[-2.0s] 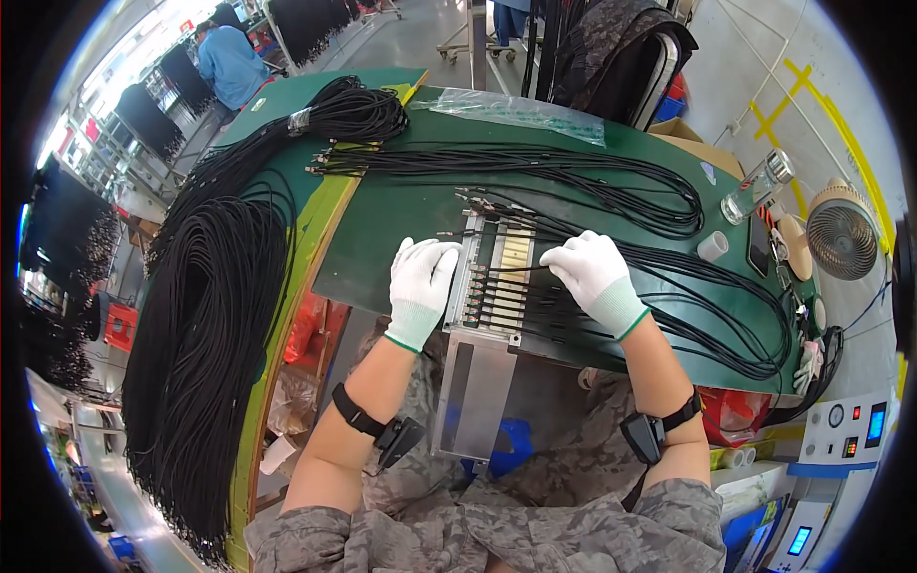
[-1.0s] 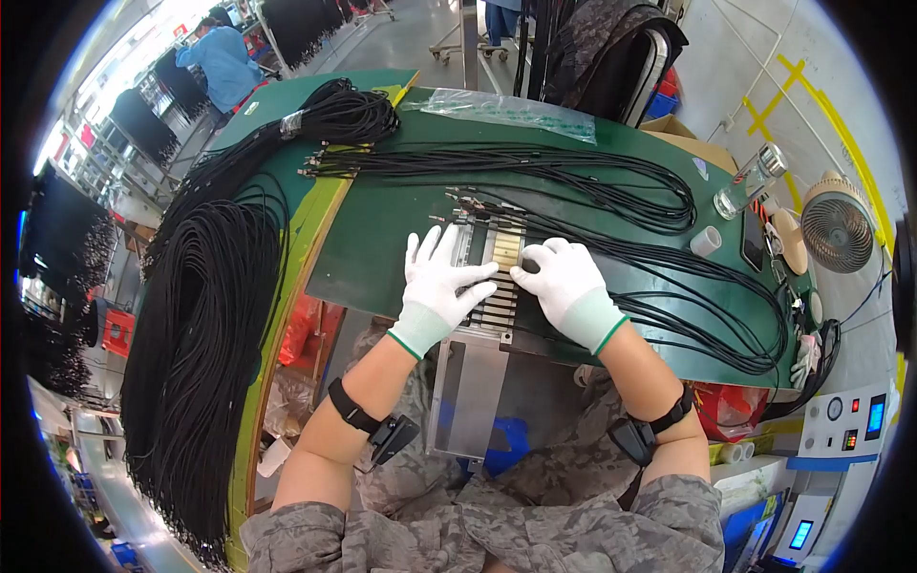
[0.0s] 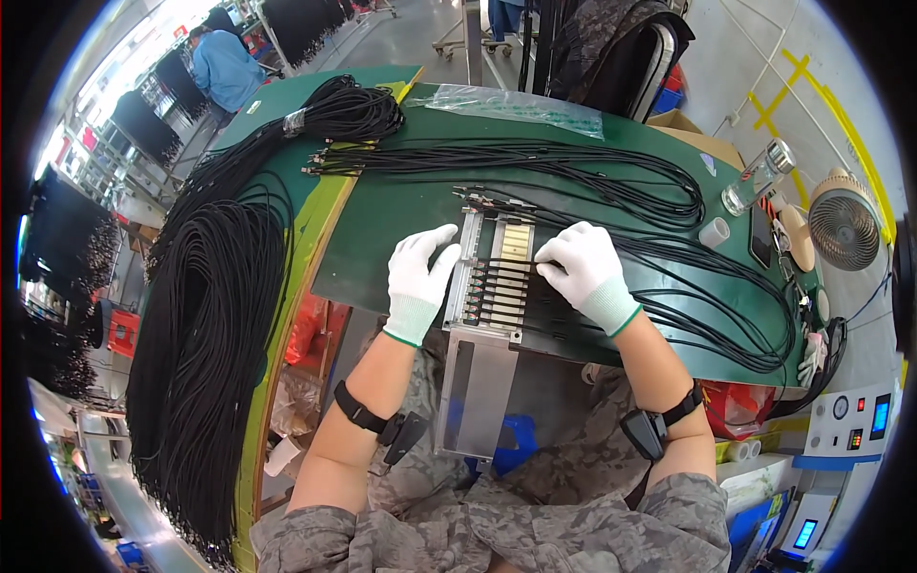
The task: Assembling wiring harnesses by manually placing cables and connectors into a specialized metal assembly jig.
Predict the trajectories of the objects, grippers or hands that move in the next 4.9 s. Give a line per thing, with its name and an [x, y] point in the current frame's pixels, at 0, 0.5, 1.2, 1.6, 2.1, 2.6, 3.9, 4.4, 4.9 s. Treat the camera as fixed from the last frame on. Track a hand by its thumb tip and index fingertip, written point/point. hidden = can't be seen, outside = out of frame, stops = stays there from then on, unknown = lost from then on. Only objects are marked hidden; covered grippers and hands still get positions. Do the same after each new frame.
black cable with metal connector: hidden hidden hidden hidden hidden [545, 218] [535, 249] [532, 249] hidden
left hand: [452, 249]/[450, 227] [450, 249]/[454, 236] [450, 247]/[455, 237] [450, 249]/[455, 238] [505, 278]/[507, 256] [498, 265]/[497, 253] [457, 241]/[458, 230] [499, 262]/[502, 241] [498, 264]/[499, 248]
right hand: [543, 266]/[545, 262] [552, 259]/[555, 258] [544, 247]/[558, 253] [545, 251]/[559, 257] [564, 276]/[571, 271] [554, 228]/[560, 220] [551, 252]/[555, 249] [543, 254]/[548, 249] [553, 226]/[560, 220]

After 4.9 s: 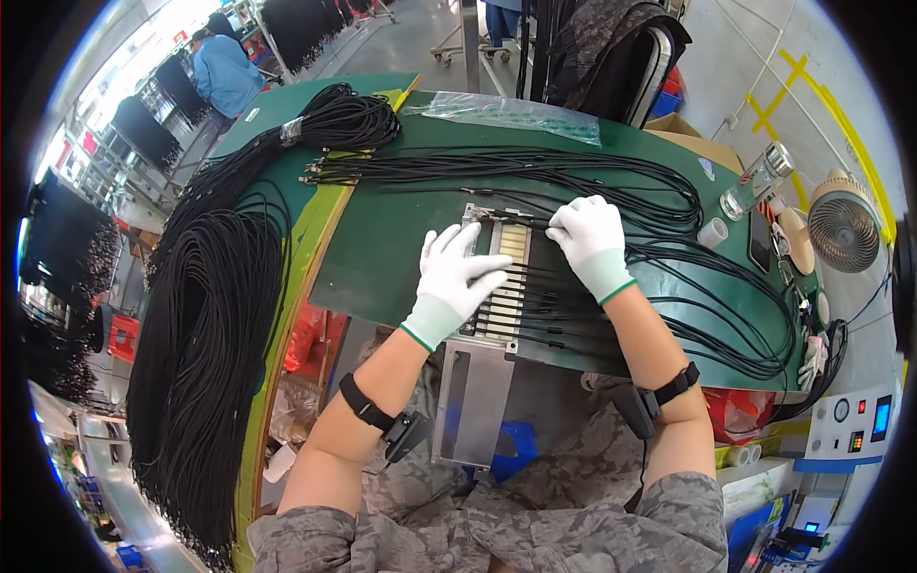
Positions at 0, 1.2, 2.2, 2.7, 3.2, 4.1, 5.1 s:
black cable with metal connector: [542, 225] [525, 254] [521, 257] hidden hidden hidden hidden
black cable with metal connector: hidden hidden hidden [536, 219] [514, 253] [531, 241] hidden
left hand: [494, 272]/[495, 257] [457, 243]/[459, 239] [500, 280]/[500, 253] [472, 241]/[468, 232] [471, 250]/[460, 251] [448, 233]/[451, 231] [455, 227]/[453, 227]
right hand: [549, 234]/[557, 228] [537, 254]/[538, 250] [532, 266]/[520, 253] [545, 228]/[551, 223] [519, 265]/[520, 251] [548, 240]/[546, 239] [553, 226]/[558, 219]

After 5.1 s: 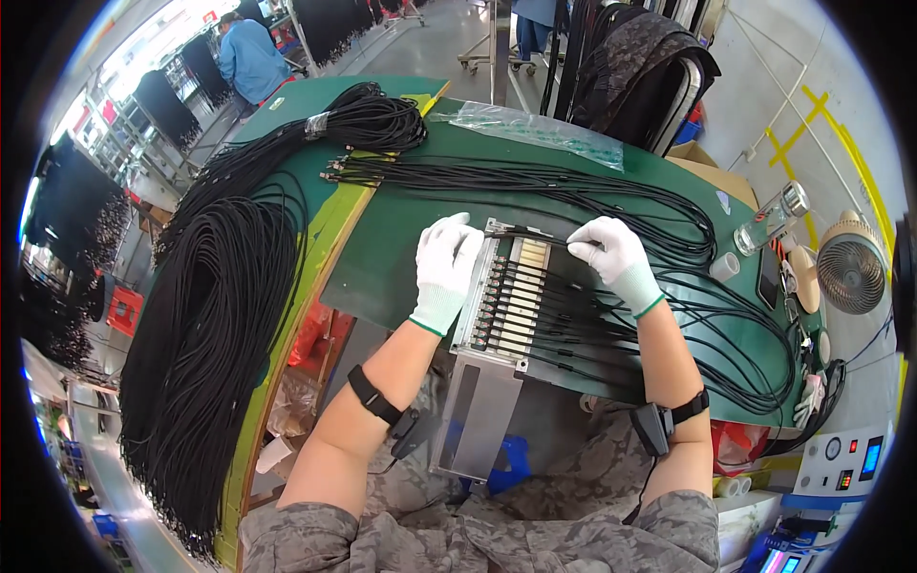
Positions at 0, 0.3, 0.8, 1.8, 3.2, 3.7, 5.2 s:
black cable with metal connector: [556, 242] [518, 268] [545, 253] [538, 265] hidden hidden hidden
left hand: [475, 241]/[473, 241] [497, 258]/[495, 261] [474, 244]/[470, 242] [481, 239]/[480, 231] [483, 237]/[480, 230] [478, 236]/[481, 229] [494, 233]/[490, 217]
right hand: [572, 249]/[577, 242] [525, 279]/[527, 269] [563, 256]/[561, 251] [562, 270]/[540, 263] [557, 252]/[562, 251] [556, 244]/[564, 246] [557, 234]/[557, 230]

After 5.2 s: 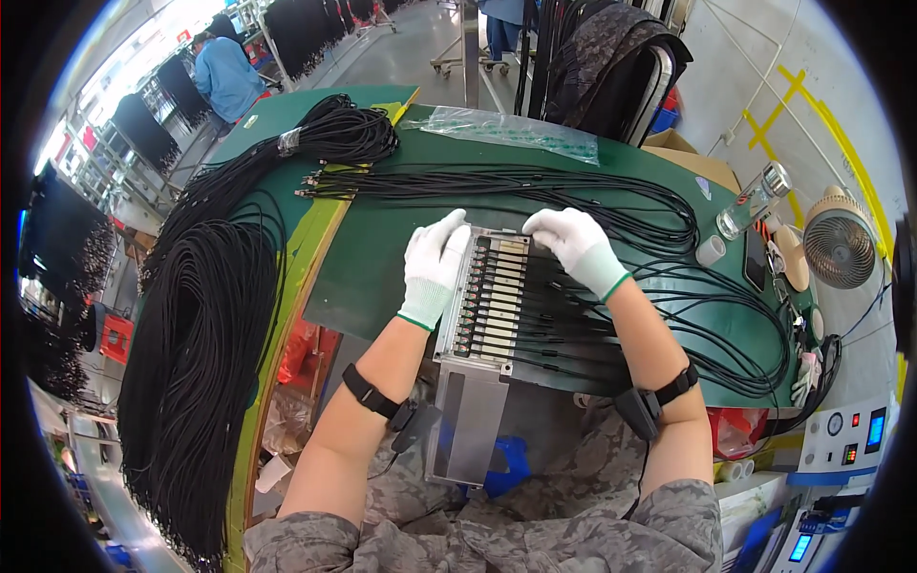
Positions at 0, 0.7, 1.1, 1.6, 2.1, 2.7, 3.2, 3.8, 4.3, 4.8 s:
metal cable jig with hinged lid: [486, 304] [486, 304] [486, 304] [486, 304] [490, 300] [484, 295] [484, 295] [484, 295] [484, 295] [486, 267]
metal cable jig with hinged lid: hidden hidden hidden hidden hidden hidden hidden [708, 558] [692, 485] [512, 340]
bunch of black cables with connectors: [673, 321] [673, 321] [673, 321] [673, 321] [673, 321] [673, 321] [673, 321] [673, 321] [673, 321] [696, 303]
bunch of black cables with connectors: hidden hidden hidden hidden hidden hidden hidden [633, 569] [661, 569] [580, 441]
left hand: [472, 237]/[466, 221] [456, 235]/[453, 226] [455, 236]/[455, 228] [454, 235]/[454, 227] [405, 296]/[405, 285] [404, 300]/[410, 289] [438, 368]/[465, 373] [498, 411]/[512, 410] [572, 481]/[603, 426] [472, 373]/[487, 340]
right hand: [535, 233]/[535, 228] [533, 235]/[530, 232] [530, 239]/[524, 237] [534, 260]/[516, 247] [499, 437]/[458, 428] [534, 279]/[540, 249] [743, 522]/[749, 520] outside [748, 509]/[744, 503] [493, 240]/[512, 213]

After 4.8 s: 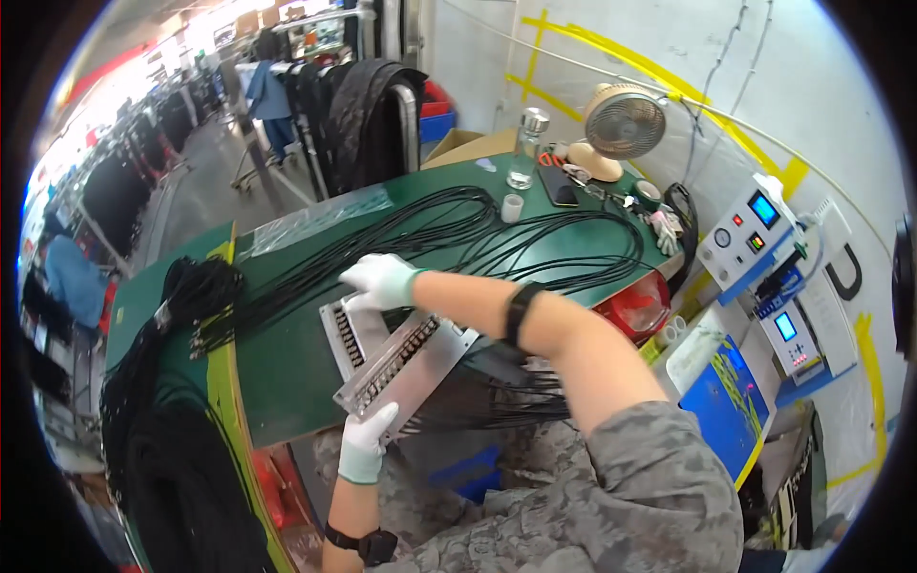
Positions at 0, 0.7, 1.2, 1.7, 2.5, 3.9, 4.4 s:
metal cable jig with hinged lid: [354, 331] [497, 325] hidden [726, 400] [720, 405] [765, 400] hidden
metal cable jig with hinged lid: [405, 368] [442, 395] [411, 315] [405, 315] [391, 315] [408, 319] [415, 338]
bunch of black cables with connectors: [530, 251] [611, 273] [756, 422] [685, 456] [660, 463] [698, 435] hidden
bunch of black cables with connectors: [509, 401] [526, 413] [496, 378] [483, 383] [483, 388] [482, 377] [488, 381]
left hand: [394, 409]/[389, 380] [407, 415]/[400, 376] [365, 328]/[372, 316] [353, 331]/[358, 318] [338, 330]/[340, 318] [350, 340]/[339, 318] [401, 382]/[350, 344]
right hand: [347, 308]/[350, 281] [531, 305]/[549, 259] [893, 358]/[881, 336] [752, 407]/[751, 423] [745, 407]/[745, 426] [732, 357]/[728, 354] [469, 311]/[485, 321]

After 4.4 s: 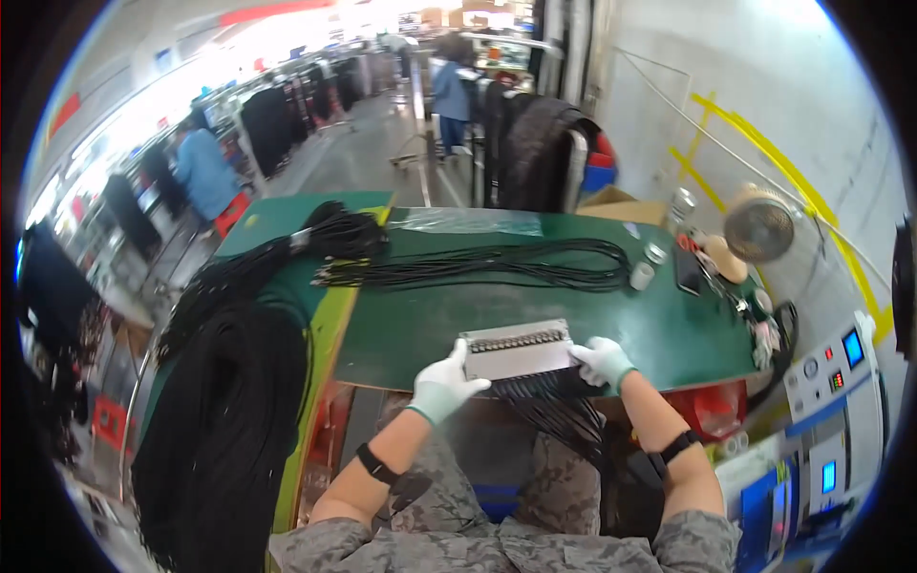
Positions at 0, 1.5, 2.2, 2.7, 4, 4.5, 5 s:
metal cable jig with hinged lid: [517, 351] [514, 350] [523, 352] [523, 352] [480, 333] [485, 325] [485, 327]
bunch of black cables with connectors: [559, 415] [536, 399] [567, 425] [495, 409] [452, 267] stops
left hand: [487, 385]/[457, 336] [448, 394]/[442, 346] [489, 426]/[493, 373] [462, 338]/[490, 357] [395, 387]/[389, 371] [279, 342]/[256, 344] [231, 345]/[240, 344]
right hand: [569, 350]/[579, 364] [517, 385]/[500, 389] [548, 432]/[530, 435] [518, 446]/[525, 432] [525, 347]/[514, 317] [526, 324]/[515, 301] [524, 326]/[514, 306]

